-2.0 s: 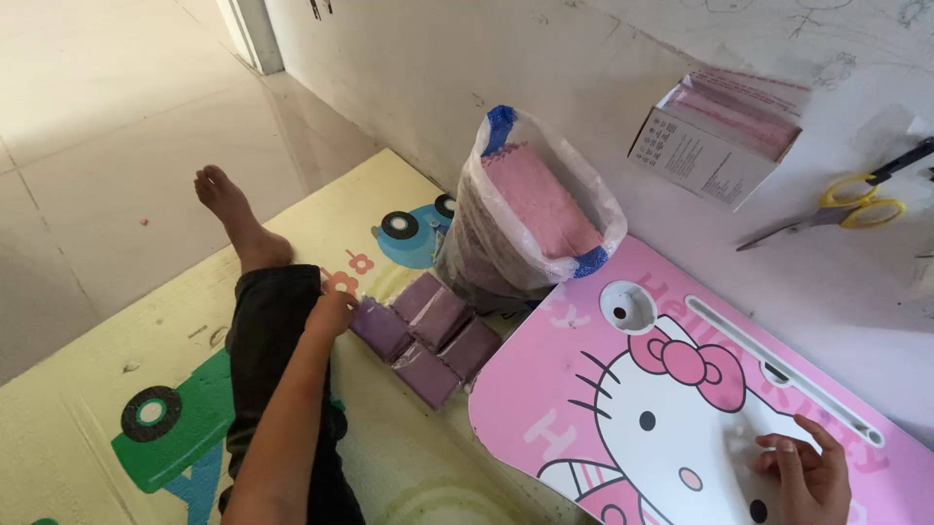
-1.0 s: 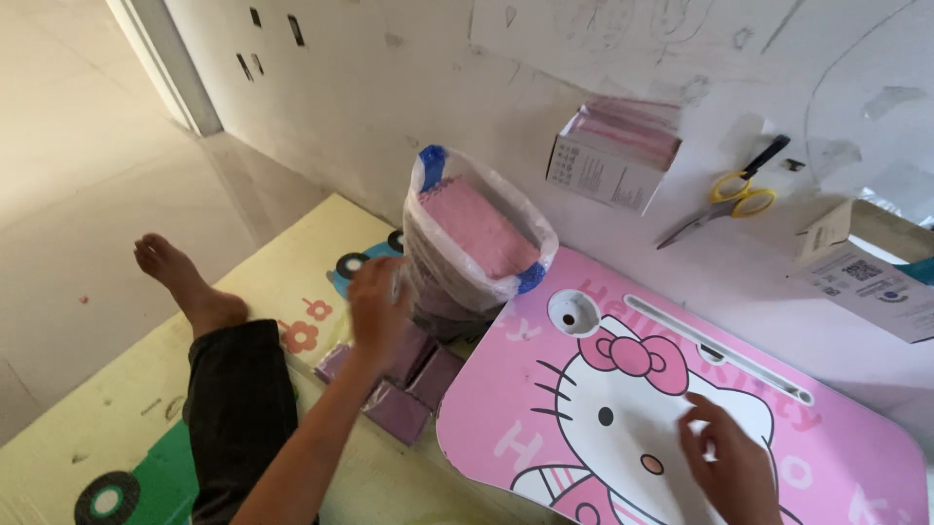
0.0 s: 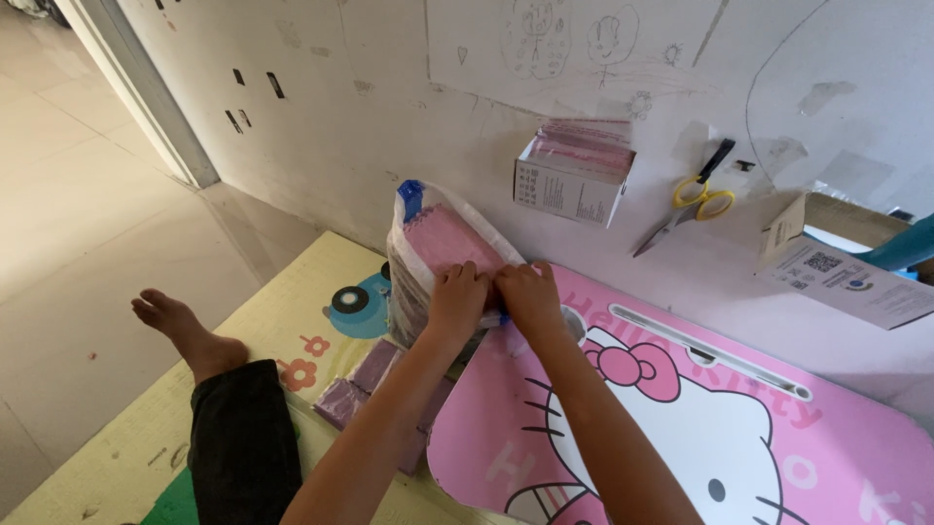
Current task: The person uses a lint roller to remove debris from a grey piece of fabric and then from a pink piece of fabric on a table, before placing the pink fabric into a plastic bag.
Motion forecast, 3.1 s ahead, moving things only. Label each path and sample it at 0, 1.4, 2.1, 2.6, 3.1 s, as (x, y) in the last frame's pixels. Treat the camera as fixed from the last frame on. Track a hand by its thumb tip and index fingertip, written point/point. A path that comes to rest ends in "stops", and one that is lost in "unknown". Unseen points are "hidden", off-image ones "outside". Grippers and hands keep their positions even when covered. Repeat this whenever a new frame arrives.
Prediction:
grey and pink cloth with scalloped edges: (451, 244) (656, 449) (673, 488) (660, 480) (661, 470)
left hand: (481, 290)/(479, 284) (635, 353)/(638, 313) (647, 491)/(654, 450) (627, 471)/(640, 431) (630, 465)/(638, 424)
right hand: (507, 284)/(503, 288) (759, 396)/(777, 361) (700, 491)/(706, 448) (893, 321)/(889, 279) outside

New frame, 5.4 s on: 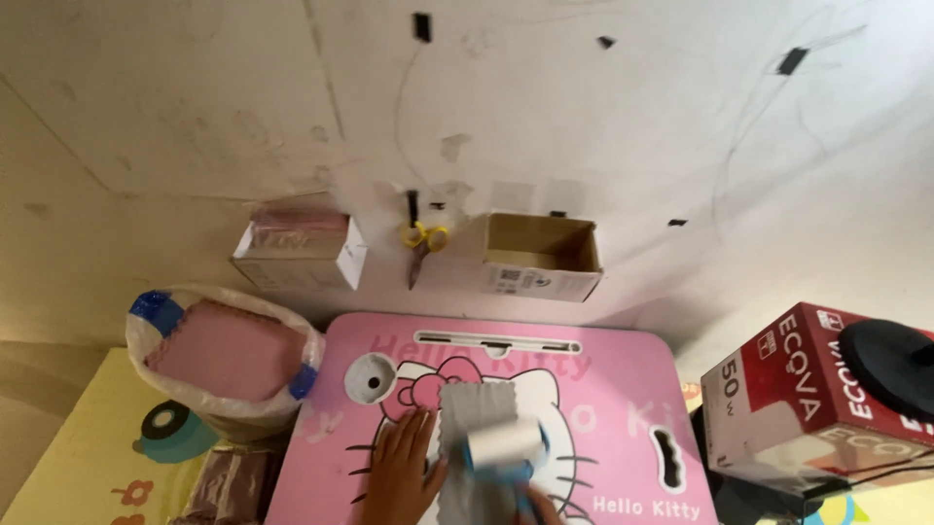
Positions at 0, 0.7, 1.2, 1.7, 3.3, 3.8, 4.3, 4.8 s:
grey and pink cloth with scalloped edges: (479, 455) (468, 454) (477, 441) (475, 466) (470, 458) (473, 461) (470, 462) (457, 466)
lint roller with blue handle: (509, 461) outside (477, 504) (475, 462) hidden (454, 500) (458, 452) (463, 406)
left hand: (446, 460)/(432, 413) (441, 451)/(439, 404) (430, 437)/(438, 404) (418, 442)/(430, 404) (444, 454)/(437, 409) (428, 443)/(431, 414) (434, 445)/(431, 413) (414, 432)/(418, 399)
right hand: (522, 502)/(520, 475) outside outside (493, 524)/(482, 491) unknown

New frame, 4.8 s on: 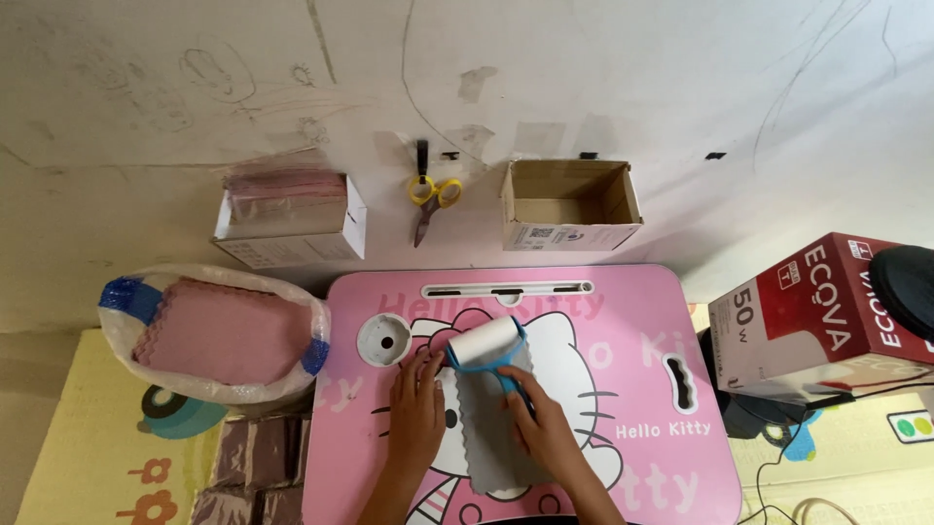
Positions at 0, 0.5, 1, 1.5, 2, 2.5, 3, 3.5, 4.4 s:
lint roller with blue handle: (490, 354) (504, 353) (517, 352) (560, 479) (499, 451) (508, 430) (496, 388) (520, 434) (524, 459)
left hand: (442, 386)/(442, 353) (461, 392)/(459, 362) (461, 397)/(458, 366) (460, 398)/(456, 367) (454, 396)/(453, 367) (451, 392)/(450, 365) (444, 390)/(445, 355) (457, 395)/(455, 363) (451, 392)/(447, 366)

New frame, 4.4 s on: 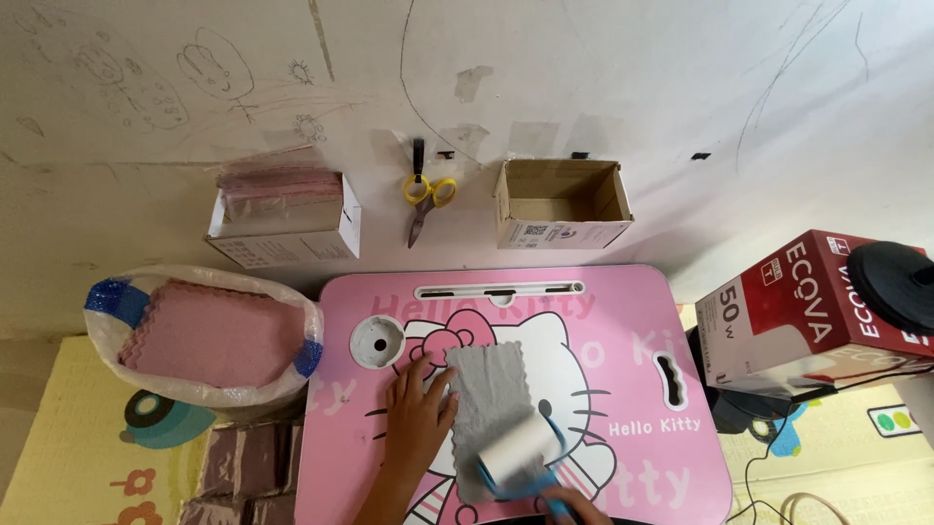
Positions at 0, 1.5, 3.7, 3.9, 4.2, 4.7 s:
grey and pink cloth with scalloped edges: (493, 411) (492, 423) (501, 390) (497, 384) (494, 374) (494, 360)
lint roller with blue handle: (528, 462) (519, 397) hidden (586, 375) (643, 203) (598, 163)
left hand: (455, 395)/(451, 368) (455, 395)/(451, 372) (479, 399)/(472, 359) (486, 403)/(482, 361) (469, 369)/(474, 358) (474, 362)/(479, 352)
right hand: (550, 495)/(532, 479) (538, 449)/(524, 419) unknown

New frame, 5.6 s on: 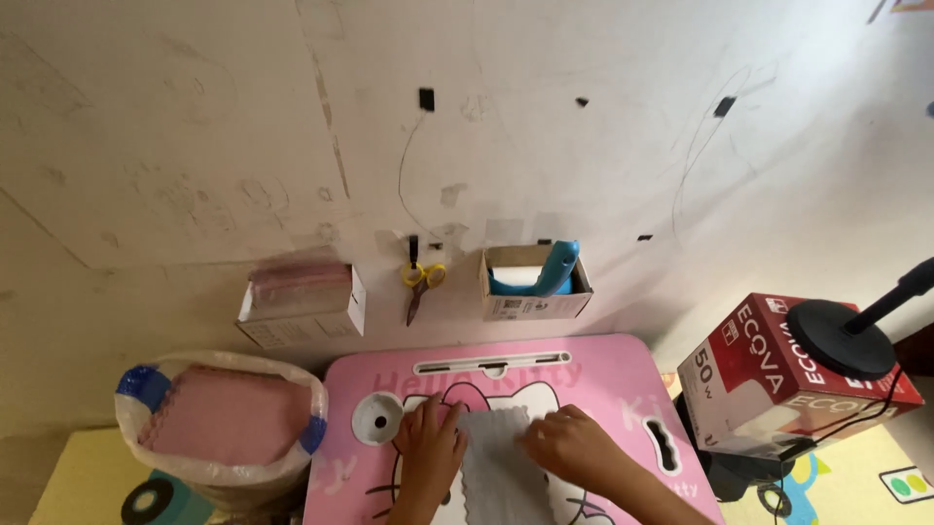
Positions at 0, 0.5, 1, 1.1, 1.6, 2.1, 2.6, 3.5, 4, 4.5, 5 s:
grey and pink cloth with scalloped edges: (501, 474) (499, 488) (496, 484) (498, 497) (504, 507) (502, 510) (499, 504) (498, 489) (497, 475) stops
lint roller with blue handle: (540, 280) (540, 280) (540, 280) (540, 280) (540, 280) (540, 280) (540, 280) (540, 280) (519, 267) (604, 393) outside
left hand: (464, 431)/(459, 404) (459, 428)/(457, 424) (461, 436)/(459, 426) (465, 462)/(464, 446) outside outside (446, 512)/(455, 484) (478, 514)/(463, 448) (448, 468)/(459, 444) (476, 508)/(462, 447) (476, 519)/(463, 454)
right hand: (534, 453)/(519, 437) (515, 423)/(515, 415) (527, 426)/(526, 411) (535, 453)/(534, 442) outside outside outside (544, 340)/(501, 316) (562, 238)/(556, 250) (655, 434)/(645, 389) outside

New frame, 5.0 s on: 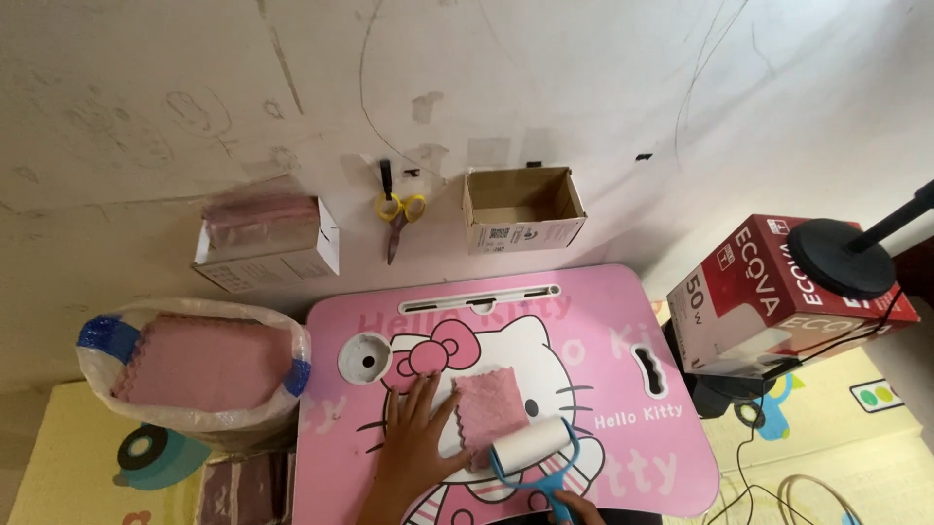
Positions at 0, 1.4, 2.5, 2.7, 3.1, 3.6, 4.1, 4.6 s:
lint roller with blue handle: (539, 461) (519, 401) (525, 442) (543, 471) (513, 386) (554, 456) (478, 441) (535, 451)
left hand: (473, 448)/(458, 389) (475, 455)/(457, 394) (481, 458)/(456, 387) (476, 457)/(462, 393) (475, 457)/(459, 397) (468, 451)/(458, 393) (444, 427)/(450, 389) (446, 429)/(450, 389)
right hand: (559, 514)/(556, 484) (534, 458)/(529, 432) (567, 488)/(551, 470) outside/(568, 502) (528, 445)/(522, 415) (604, 499)/(583, 482) (535, 453)/(510, 448) (596, 470)/(567, 459)

